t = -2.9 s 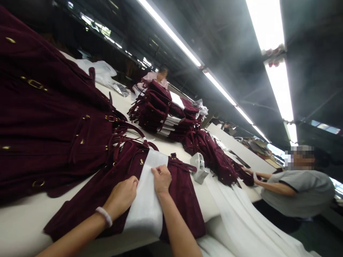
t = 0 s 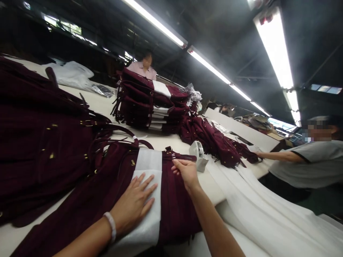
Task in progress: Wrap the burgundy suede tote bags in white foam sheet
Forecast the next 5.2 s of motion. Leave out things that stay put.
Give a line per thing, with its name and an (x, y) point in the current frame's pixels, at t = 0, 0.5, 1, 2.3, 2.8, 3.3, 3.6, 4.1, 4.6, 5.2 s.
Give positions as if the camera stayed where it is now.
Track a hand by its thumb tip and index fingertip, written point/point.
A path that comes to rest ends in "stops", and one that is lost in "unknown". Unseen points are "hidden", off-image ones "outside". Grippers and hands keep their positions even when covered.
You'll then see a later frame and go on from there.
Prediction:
white foam sheet strip: (142, 198) (143, 198) (144, 196) (146, 178) (146, 177) (147, 177) (147, 191) (143, 198) (144, 196) (132, 203)
piece of clear tape: (173, 158) (159, 170) (161, 170) (153, 167) stops
piece of clear tape: hidden hidden hidden hidden hidden (206, 166) (204, 161) (145, 166) (146, 171) (134, 178)
right hand: (175, 159)/(174, 161) (153, 166)/(155, 168) (156, 172)/(159, 175) (206, 151)/(206, 153) (205, 149)/(205, 152) (207, 168)/(205, 171) (204, 160)/(201, 162) (147, 163)/(145, 165) (146, 169)/(146, 169) (137, 178)/(140, 181)

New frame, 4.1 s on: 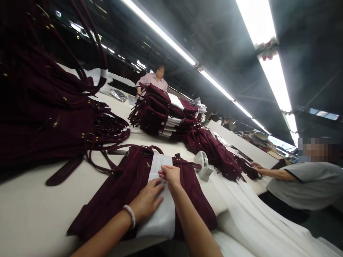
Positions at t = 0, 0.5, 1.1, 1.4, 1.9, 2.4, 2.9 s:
white foam sheet strip: (159, 196) (159, 195) (153, 198) (154, 201) (158, 197) stops
piece of clear tape: (160, 168) (158, 174) (151, 178) (150, 181) hidden hidden hidden
left hand: (161, 198)/(166, 189) (160, 201)/(164, 189) (154, 206)/(157, 199) (154, 207)/(157, 202) (159, 202)/(163, 193) (160, 203)/(164, 198) (148, 191)/(153, 177)
right hand: (161, 166)/(160, 167) (158, 172)/(158, 172) (152, 179)/(157, 181) (152, 183)/(157, 183) (157, 174)/(155, 167) (158, 189)/(154, 180) (183, 181)/(184, 169)

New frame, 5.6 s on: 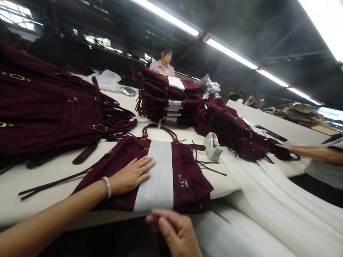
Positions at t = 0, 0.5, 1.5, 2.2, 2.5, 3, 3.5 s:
burgundy suede tote bag: (152, 175) (149, 177) (154, 171) (156, 172) (156, 172) (156, 167) (155, 169)
white foam sheet strip: (158, 175) (155, 177) (157, 170) (155, 171) (157, 172) (154, 163) (154, 165)
left hand: (150, 175)/(156, 163) (129, 222)/(137, 185) (144, 204)/(145, 178) (108, 169)/(117, 172) (107, 169)/(113, 176) (98, 182)/(108, 187) (91, 189)/(97, 191)
right hand: (160, 222)/(151, 207) (165, 188)/(165, 174) (149, 178)/(152, 165) (138, 155)/(125, 145) (128, 148)/(120, 152) (116, 151)/(114, 151) (117, 141)/(122, 149)

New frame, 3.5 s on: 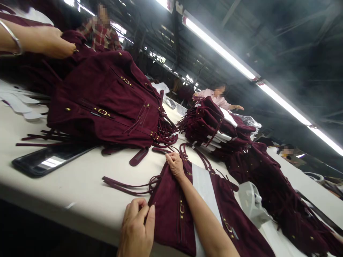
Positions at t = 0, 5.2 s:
burgundy suede tote bag: (205, 211) (199, 202)
white foam sheet strip: (207, 207) (201, 205)
right hand: (167, 154)/(167, 164) (237, 211)/(239, 220)

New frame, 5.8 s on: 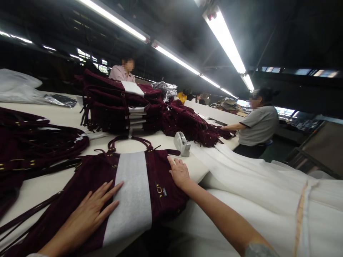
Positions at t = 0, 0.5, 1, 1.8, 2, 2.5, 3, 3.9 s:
burgundy suede tote bag: (126, 194) (124, 196) (125, 194) (124, 179) (122, 179) (124, 179) (121, 181) (120, 184)
white foam sheet strip: (131, 194) (131, 194) (132, 193) (127, 178) (127, 177) (126, 173) (126, 175) (125, 177)
left hand: (115, 203)/(121, 185) (116, 201)/(121, 184) (114, 200)/(118, 183) (111, 183)/(111, 171) (109, 182)/(110, 170) (154, 202)/(155, 178) (155, 197)/(154, 173) (150, 195)/(159, 183)
right hand: (171, 170)/(168, 161) (175, 198)/(174, 182) (182, 184)/(182, 191) (176, 170)/(175, 177) (174, 172)/(174, 171) (174, 177)/(166, 175) (165, 177)/(163, 177) (146, 157)/(146, 147)

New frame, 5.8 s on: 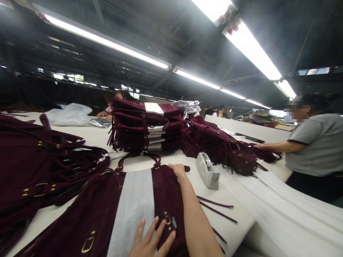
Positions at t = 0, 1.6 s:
left hand: (167, 249)/(174, 234) (84, 197)/(82, 191)

